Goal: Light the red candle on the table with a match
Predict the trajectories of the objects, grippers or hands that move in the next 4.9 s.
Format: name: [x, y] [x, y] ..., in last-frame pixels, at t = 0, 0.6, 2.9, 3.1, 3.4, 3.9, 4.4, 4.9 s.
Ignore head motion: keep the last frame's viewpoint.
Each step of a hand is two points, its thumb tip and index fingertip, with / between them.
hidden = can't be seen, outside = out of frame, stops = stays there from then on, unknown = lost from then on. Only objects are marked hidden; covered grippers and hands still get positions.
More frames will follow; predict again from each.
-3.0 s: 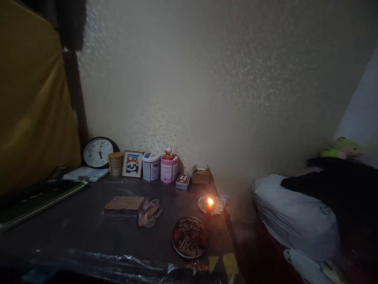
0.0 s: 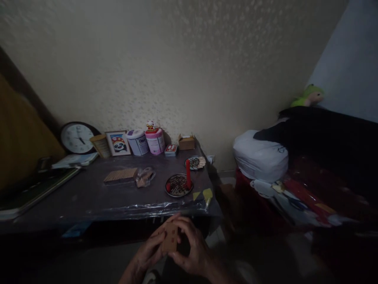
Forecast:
brown matchbox: [170, 238] [231, 200] hidden hidden hidden hidden hidden hidden
brown matchbox: [141, 182] [141, 182] hidden hidden hidden [162, 200] [172, 215] [170, 216]
left hand: [167, 231]/[178, 213] [168, 229]/[182, 220] [131, 217]/[146, 208] [133, 216]/[148, 207] [135, 216]/[148, 207] [150, 203]/[157, 205] [165, 208]/[175, 211] [164, 211]/[169, 205]
right hand: [173, 254]/[172, 224] [231, 209]/[233, 198] [140, 179]/[144, 176] unknown

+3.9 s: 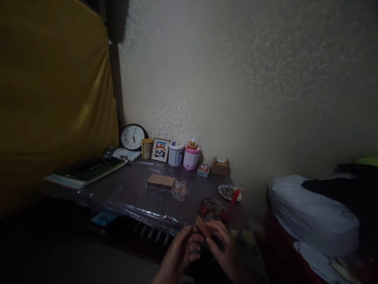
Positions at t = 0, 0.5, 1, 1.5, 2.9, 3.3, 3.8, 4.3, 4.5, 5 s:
brown matchbox: [203, 226] [220, 253] [220, 253] [220, 249] [224, 270] [219, 257] [221, 256] stops
left hand: [191, 226]/[197, 231] [205, 238]/[215, 247] [209, 243]/[211, 236] [213, 248]/[209, 234] [212, 249]/[219, 254] [205, 241]/[209, 235] [205, 242]/[209, 235] [205, 242]/[209, 233] stops
right hand: [208, 237]/[204, 226] [220, 262]/[216, 247] [219, 259]/[217, 241] [216, 259]/[215, 242] [222, 251]/[217, 251] [214, 268]/[213, 242] [216, 265]/[213, 240] [218, 263]/[214, 237] [218, 262]/[214, 236] [216, 259]/[214, 236]

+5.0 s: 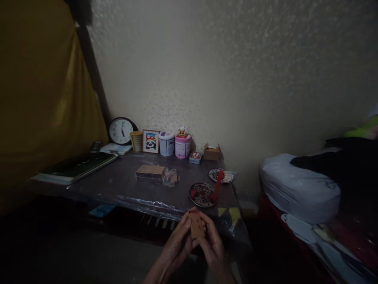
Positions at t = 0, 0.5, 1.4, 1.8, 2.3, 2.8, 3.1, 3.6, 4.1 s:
brown matchbox: [197, 227] [202, 240] [199, 243] [199, 245] [198, 247] [198, 249] [198, 251] [198, 250] [196, 243]
left hand: [191, 219]/[195, 209] [198, 228]/[206, 221] [199, 231]/[206, 228] [197, 232]/[206, 230] [200, 235]/[208, 233] [203, 237]/[212, 238] [203, 239]/[211, 238] [203, 238]/[210, 237] [199, 233]/[205, 228]
right hand: [200, 233]/[199, 214] [209, 223]/[206, 225] [209, 229]/[203, 232] [209, 232]/[206, 236] [208, 235]/[206, 240] [208, 238]/[206, 242] [209, 239]/[208, 245] [211, 240]/[210, 245] [216, 237]/[212, 239]

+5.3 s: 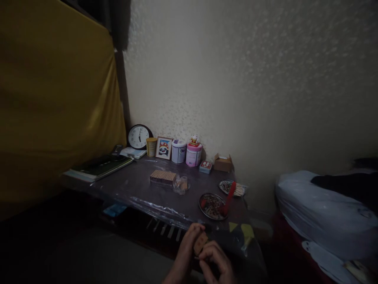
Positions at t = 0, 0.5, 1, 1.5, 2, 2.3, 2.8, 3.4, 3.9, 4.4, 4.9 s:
brown matchbox: [201, 243] [202, 242] [209, 239] [210, 238] [211, 239] [212, 238] [211, 238] [211, 235] [211, 234] [210, 233] [213, 234]
wooden matchstick: [198, 258] hidden hidden hidden hidden [224, 236] [235, 231] [223, 233] [219, 234] [218, 234] [221, 233]
left hand: [199, 229]/[204, 230] [200, 227]/[205, 231] [205, 231]/[207, 228] [208, 239]/[209, 230] [209, 242]/[210, 233] [209, 242]/[210, 233] [209, 244]/[211, 232] [208, 240]/[209, 231] [207, 239]/[208, 232] [207, 237]/[208, 230] [210, 237]/[210, 230]
right hand: [202, 260]/[201, 264] [203, 254]/[201, 260] [215, 247]/[214, 251] [217, 245]/[217, 248] [218, 244]/[219, 248] [221, 241]/[223, 237] [232, 232]/[234, 226] [229, 234]/[226, 234] [224, 240]/[220, 236] [223, 239]/[219, 235] [230, 242]/[225, 237]

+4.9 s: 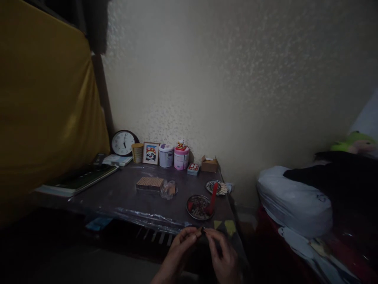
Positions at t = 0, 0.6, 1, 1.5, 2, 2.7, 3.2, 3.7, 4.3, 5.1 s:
brown matchbox: [198, 234] [203, 236] [204, 235] [194, 235] [187, 234] [194, 223] [193, 226] stops
wooden matchstick: [204, 232] [220, 234] [229, 227] [232, 219] [235, 212] [231, 201] [225, 192] [225, 187] [222, 185] [222, 185]
left hand: [194, 237]/[195, 231] [201, 237]/[202, 233] [203, 237]/[204, 234] [190, 236]/[193, 235] [182, 235]/[186, 234] [191, 221]/[194, 219] [190, 226]/[193, 224] [189, 227]/[192, 224] stops
right hand: [212, 239]/[207, 235] [223, 244]/[219, 239] [234, 231]/[230, 228] unknown

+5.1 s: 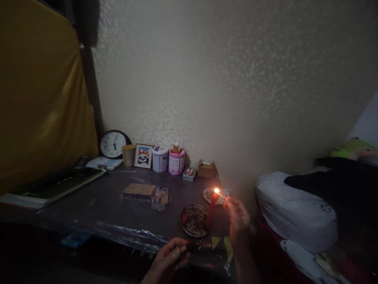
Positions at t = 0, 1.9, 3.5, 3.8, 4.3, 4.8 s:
brown matchbox: [187, 247] [188, 249] [190, 252] [190, 253] [189, 251] [191, 254]
wooden matchstick: [221, 196] hidden [290, 214] [251, 224] [234, 214] [235, 213]
left hand: [180, 247]/[184, 245] [181, 251]/[185, 247] [184, 254]/[188, 250] stops
right hand: [227, 200]/[228, 199] [262, 216]/[261, 220] [280, 216]/[278, 227] [255, 221]/[258, 227] [238, 214]/[238, 218] [241, 217]/[241, 218]

